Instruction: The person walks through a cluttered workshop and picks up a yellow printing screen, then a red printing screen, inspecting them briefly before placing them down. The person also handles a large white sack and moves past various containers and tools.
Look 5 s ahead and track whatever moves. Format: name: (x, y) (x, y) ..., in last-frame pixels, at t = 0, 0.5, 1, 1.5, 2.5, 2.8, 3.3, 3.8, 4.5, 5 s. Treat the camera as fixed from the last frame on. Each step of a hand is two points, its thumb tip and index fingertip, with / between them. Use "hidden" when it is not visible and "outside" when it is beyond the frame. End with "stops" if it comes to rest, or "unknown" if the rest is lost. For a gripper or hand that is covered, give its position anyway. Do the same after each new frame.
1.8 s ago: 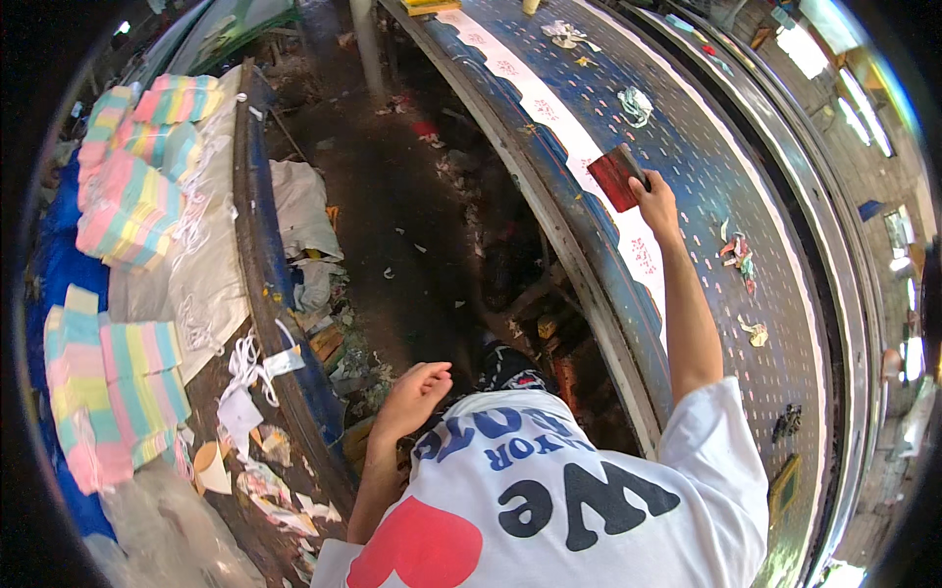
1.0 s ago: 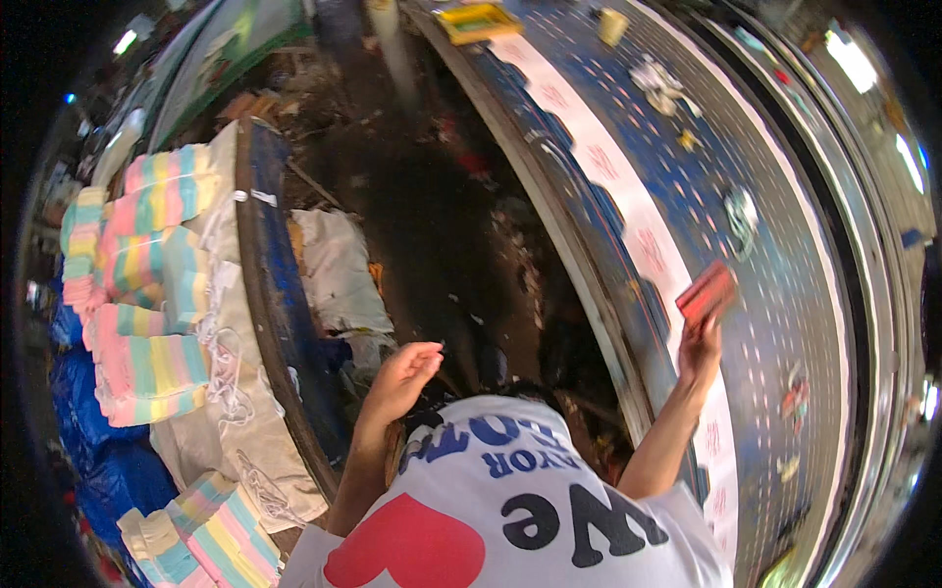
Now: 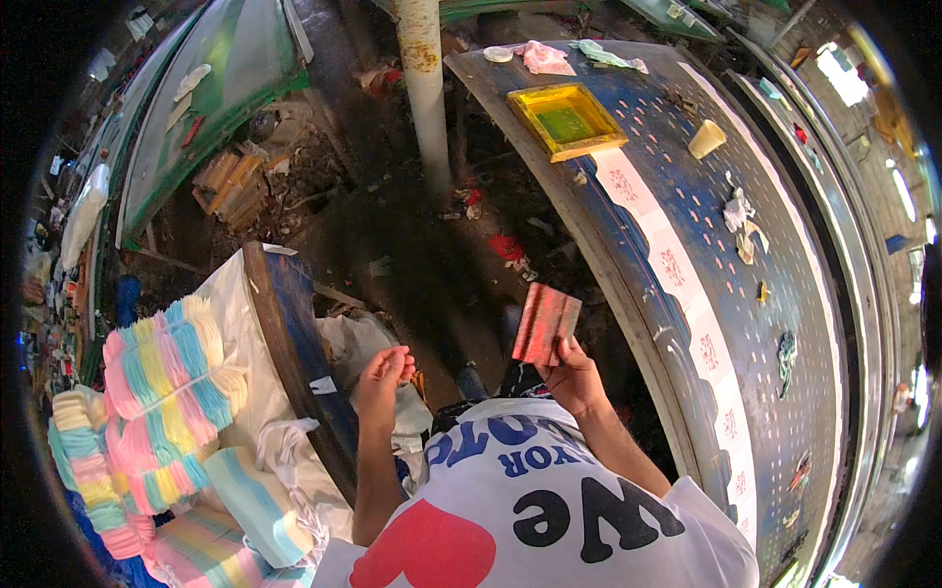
red ink-stained squeegee: (546, 325) (567, 154) (596, 126) (599, 128) (533, 144) (564, 197) (562, 413) (532, 533) outside outside
left hand: (400, 354)/(407, 349) (417, 262)/(424, 264) (419, 144)/(424, 151) (447, 101)/(451, 109) (479, 141)/(483, 149) (506, 169)/(517, 174) (538, 368)/(547, 373) (535, 504)/(521, 500) outside outside
right hand: (568, 340)/(555, 323) (581, 158)/(584, 156) (604, 123)/(609, 121) (604, 125)/(611, 125) (541, 150)/(547, 145) (560, 205)/(574, 196) (547, 415)/(571, 399) (517, 542)/(543, 532) outside outside

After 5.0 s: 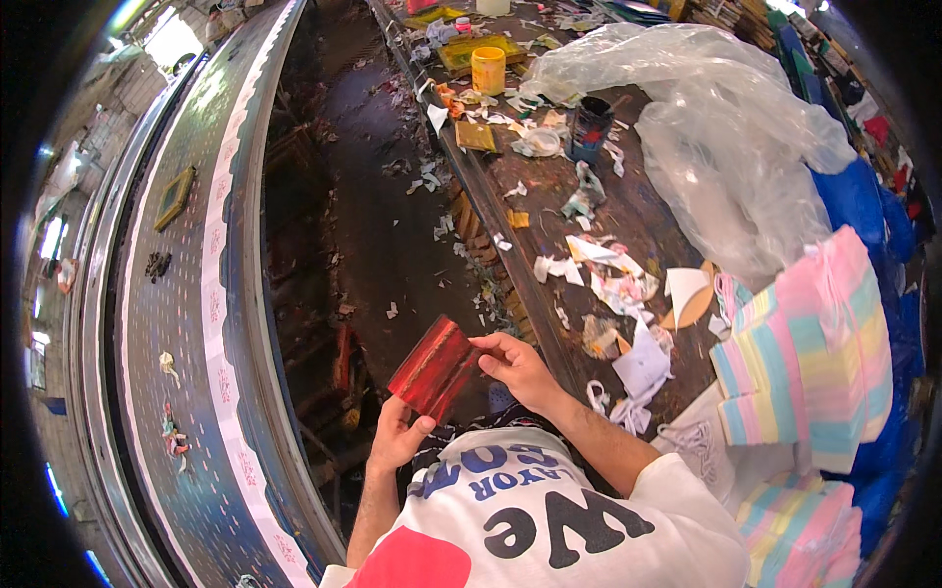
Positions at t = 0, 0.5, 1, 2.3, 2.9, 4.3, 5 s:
red ink-stained squeegee: (436, 369) (361, 249) (312, 150) (316, 37) (320, 28) outside outside
left hand: (433, 424)/(428, 377) (352, 284)/(366, 249) (296, 157)/(321, 149) (316, 38)/(322, 37) (323, 25)/(318, 33) outside outside
right hand: (478, 360)/(467, 344) (388, 223)/(381, 224) (337, 138)/(336, 142) (313, 44)/(326, 33) (319, 30)/(328, 26) outside outside

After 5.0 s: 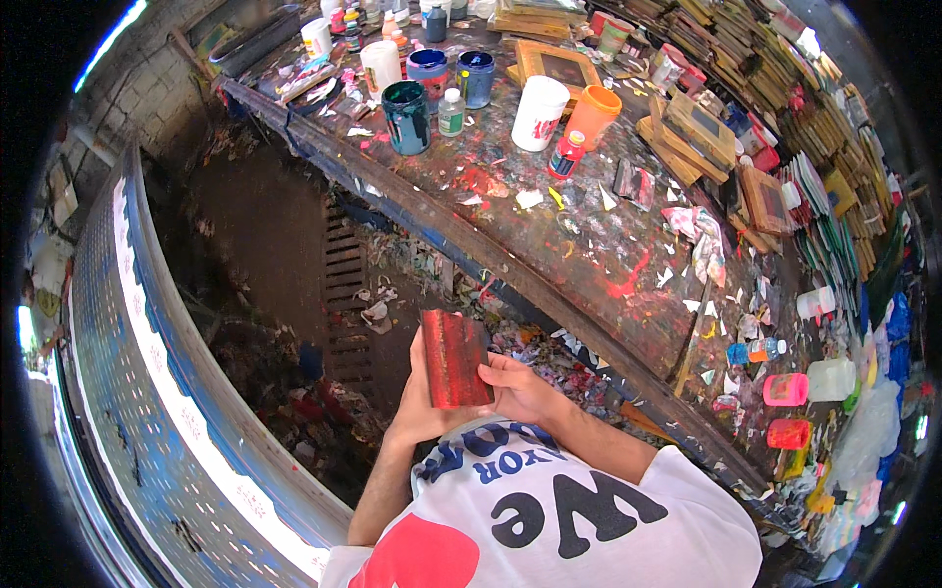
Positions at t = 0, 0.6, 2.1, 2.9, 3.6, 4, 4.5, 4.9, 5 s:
red ink-stained squeegee: (456, 359) (659, 199) (648, 197) (649, 201) (575, 215) (576, 217) (611, 265) (645, 284) (650, 286)
left hand: (489, 416)/(430, 319) (436, 282)/(436, 273) (443, 214)/(444, 213) (405, 237)/(406, 230) (359, 246)/(362, 233) (363, 220)/(374, 206) (427, 184)/(453, 165) (507, 184)/(530, 167) (512, 193)/(533, 177)
right hand: (482, 361)/(455, 352) (672, 199)/(666, 203) (661, 194)/(657, 196) (661, 212)/(655, 208) (588, 222)/(581, 216) (581, 235)/(577, 225) (607, 287)/(611, 272) (644, 302)/(646, 285) (648, 304)/(650, 286)

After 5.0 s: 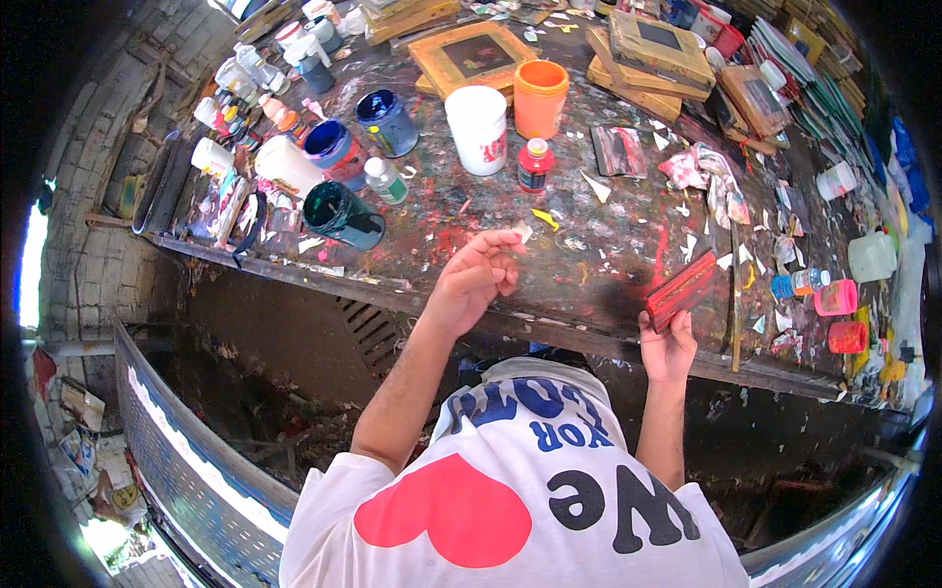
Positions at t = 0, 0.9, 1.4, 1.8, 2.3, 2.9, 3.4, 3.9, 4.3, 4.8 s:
red ink-stained squeegee: (680, 290) (682, 276) (659, 266) (632, 278) (406, 319) (287, 322) (211, 301) (185, 291) (156, 276) (153, 277)
left hand: (499, 275)/(512, 241) (496, 275)/(497, 259) (486, 283)/(489, 261) (507, 284)/(498, 290) (323, 356)/(327, 361) (260, 404)/(266, 406) (204, 357)/(208, 356) (188, 330)/(192, 325) (152, 312)/(155, 309) (159, 302)/(158, 299)
right hand: (684, 314)/(680, 287) (692, 295)/(688, 269) (668, 285)/(666, 257) (638, 299)/(637, 267) (418, 338)/(415, 303) (298, 323)/(292, 325) (217, 304)/(214, 305) (185, 296)/(186, 299) (157, 283)/(157, 278) (144, 281)/(145, 278)

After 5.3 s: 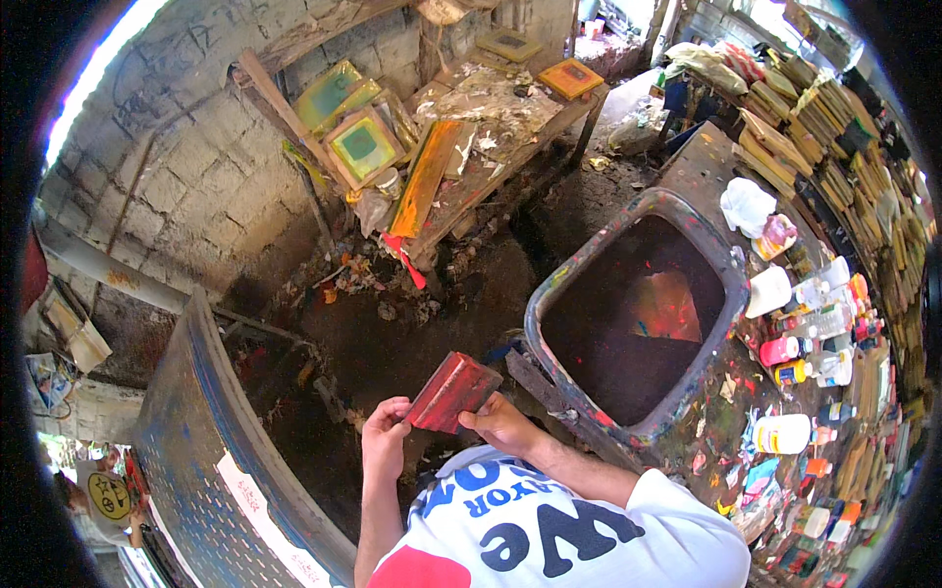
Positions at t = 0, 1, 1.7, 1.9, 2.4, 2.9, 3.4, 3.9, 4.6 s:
red ink-stained squeegee: (453, 392) (427, 197) (528, 96) (588, 85) (649, 98) (678, 106) (690, 94) (686, 78) (678, 58)
left hand: (412, 426)/(407, 408) (368, 240)/(370, 228) (449, 167)/(452, 158) (492, 134)/(497, 124) (559, 121)/(570, 112) (620, 105)/(623, 100) (647, 76)/(651, 74) (636, 73)/(642, 72) (651, 62)/(655, 59)
right hand: (460, 420)/(446, 392) (420, 207)/(428, 198) (521, 102)/(523, 98) (581, 90)/(581, 87) (640, 100)/(642, 98) (671, 105)/(674, 105) (686, 93)/(687, 96) (683, 77)/(682, 80) (677, 57)/(674, 60)

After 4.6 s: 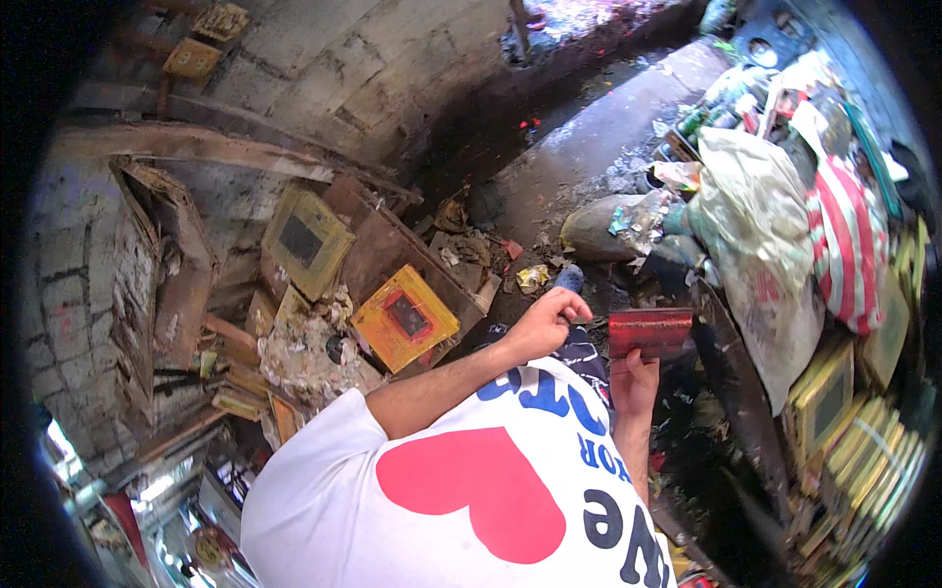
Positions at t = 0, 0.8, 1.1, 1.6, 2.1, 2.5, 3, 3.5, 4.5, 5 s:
red ink-stained squeegee: (651, 334) (644, 143) (667, 82) (691, 42) (700, 20) (752, 16) (775, 26) (782, 5) outside (806, 40)
left hand: (565, 327)/(582, 318) (561, 193)/(573, 170) (580, 98)/(590, 80) outside (645, 2)/(644, 8) outside/(714, 3) (760, 21)/(763, 25) outside/(768, 3) outside (792, 26)/(792, 35)
right hand: (635, 354)/(644, 321) (649, 160)/(645, 147) (666, 88)/(670, 85) (682, 42)/(689, 47) (695, 20)/(699, 25) (745, 14)/(748, 19) (774, 23)/(771, 25) (778, 5)/(775, 7) (792, 11)/(787, 10) (803, 42)/(803, 43)

